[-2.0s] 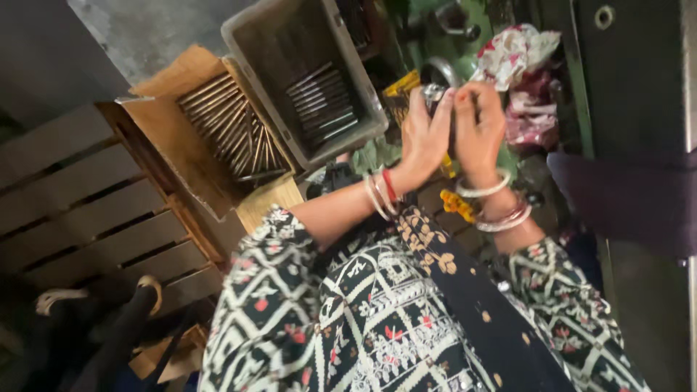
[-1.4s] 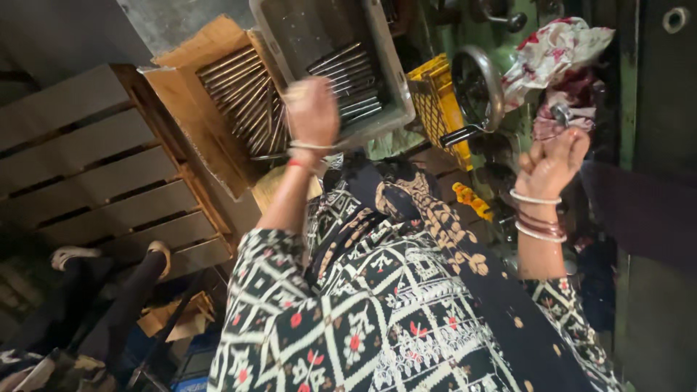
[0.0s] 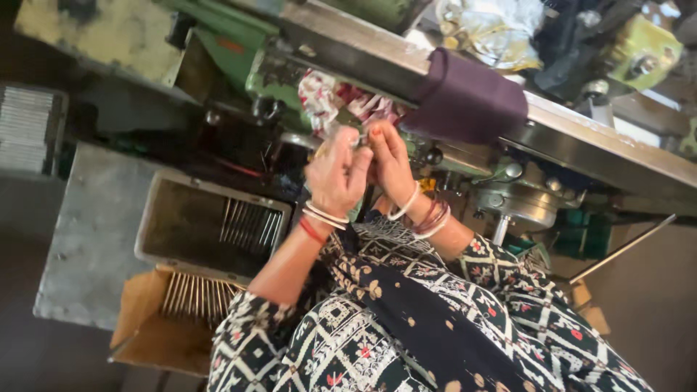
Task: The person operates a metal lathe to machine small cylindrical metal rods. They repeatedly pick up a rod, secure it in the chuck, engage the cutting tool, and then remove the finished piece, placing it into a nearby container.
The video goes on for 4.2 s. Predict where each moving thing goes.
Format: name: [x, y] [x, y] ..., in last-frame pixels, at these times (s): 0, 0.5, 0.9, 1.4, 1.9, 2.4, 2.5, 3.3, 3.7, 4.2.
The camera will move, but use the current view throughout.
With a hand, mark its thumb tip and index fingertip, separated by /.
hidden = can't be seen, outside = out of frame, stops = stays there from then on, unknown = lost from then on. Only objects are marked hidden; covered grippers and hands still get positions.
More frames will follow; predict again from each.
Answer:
steel lever with black ball knob: hidden outside outside [668, 29] [665, 31] [671, 32] [680, 29] outside stops
small steel rod: [357, 145] [427, 167] [687, 36] outside outside outside outside outside outside hidden
small steel rod: hidden hidden outside outside [495, 4] outside outside outside outside [259, 107]
metal lathe dog clamp: [363, 137] [393, 173] [500, 71] outside outside outside outside outside hidden hidden
metal lathe dog clamp: hidden hidden outside outside outside hidden hidden hidden outside [272, 109]
left hand: [353, 143]/[344, 136] [411, 162]/[394, 159] [538, 50]/[494, 50] outside outside outside outside outside outside [274, 103]/[259, 101]
right hand: [373, 133]/[369, 136] [398, 158]/[401, 193] [518, 123]/[516, 128] [676, 68]/[672, 66] [664, 73]/[657, 74] [671, 68]/[668, 72] [673, 68]/[666, 69] outside [600, 201]/[607, 195] [411, 165]/[406, 163]

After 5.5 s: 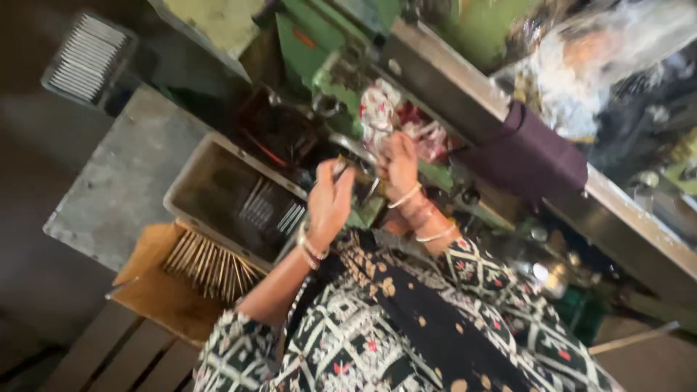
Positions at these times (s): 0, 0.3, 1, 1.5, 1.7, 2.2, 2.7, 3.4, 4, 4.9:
small steel rod: [340, 170] [269, 210] hidden hidden hidden hidden hidden hidden hidden hidden
small steel rod: hidden hidden hidden hidden hidden [193, 164] [307, 136] [372, 145] [357, 184] [495, 174]
metal lathe dog clamp: [383, 147] [401, 146] [389, 149] [389, 156] [383, 152] [382, 146] [386, 155] [381, 144] [413, 158] [473, 184]
left hand: [340, 173]/[331, 167] [280, 210]/[276, 200] [242, 264]/[225, 261] [245, 257]/[221, 241] [243, 262]/[237, 251] [201, 180]/[191, 165] [302, 146]/[309, 134] [382, 150]/[382, 140] [421, 225]/[403, 227] [508, 177]/[476, 167]
right hand: [392, 135]/[388, 142] [415, 155]/[412, 163] [406, 159]/[402, 168] [403, 163]/[400, 171] [397, 160]/[394, 168] [395, 155]/[393, 164] [400, 160]/[395, 169] [402, 146]/[395, 159] [406, 222]/[397, 240] [561, 214]/[558, 213]

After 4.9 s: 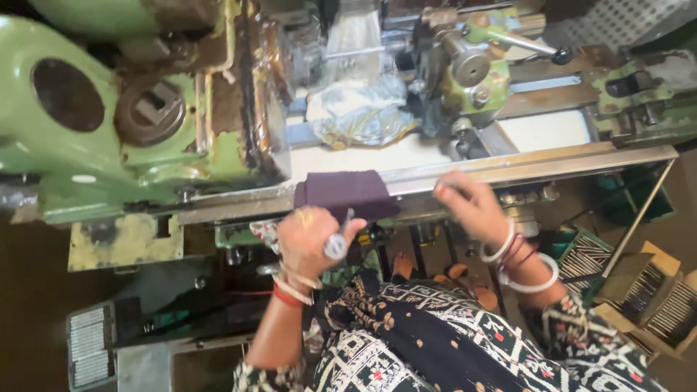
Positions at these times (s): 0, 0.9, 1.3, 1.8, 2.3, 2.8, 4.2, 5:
steel lever with black ball knob: [521, 42] [505, 48] [504, 48] [505, 47] [504, 49] [508, 48] [518, 44] [517, 57]
small steel rod: [354, 52] [354, 52] [354, 52] [369, 58] [368, 60] [371, 62] [367, 67] [369, 88]
small steel rod: [345, 225] [367, 61] [373, 72] [373, 69] [371, 70] [368, 57] [359, 63] [352, 63]
metal lathe dog clamp: [305, 61] [305, 61] [305, 61] [329, 64] [329, 67] [330, 65] hidden hidden
metal lathe dog clamp: [335, 247] [340, 58] [336, 58] [336, 56] [335, 56] [336, 53] [327, 66] [318, 70]
left hand: [357, 218]/[326, 235] [342, 43]/[345, 54] [338, 46]/[344, 51] [338, 47]/[337, 57] [337, 46]/[337, 57] [344, 43]/[351, 45] [328, 50]/[339, 51] [363, 54]/[365, 69]
right hand: [441, 192]/[440, 191] [547, 57]/[545, 50] [547, 61]/[546, 51] [548, 59]/[546, 51] [549, 60]/[546, 50] [548, 61]/[546, 53] [559, 49]/[553, 54] outside

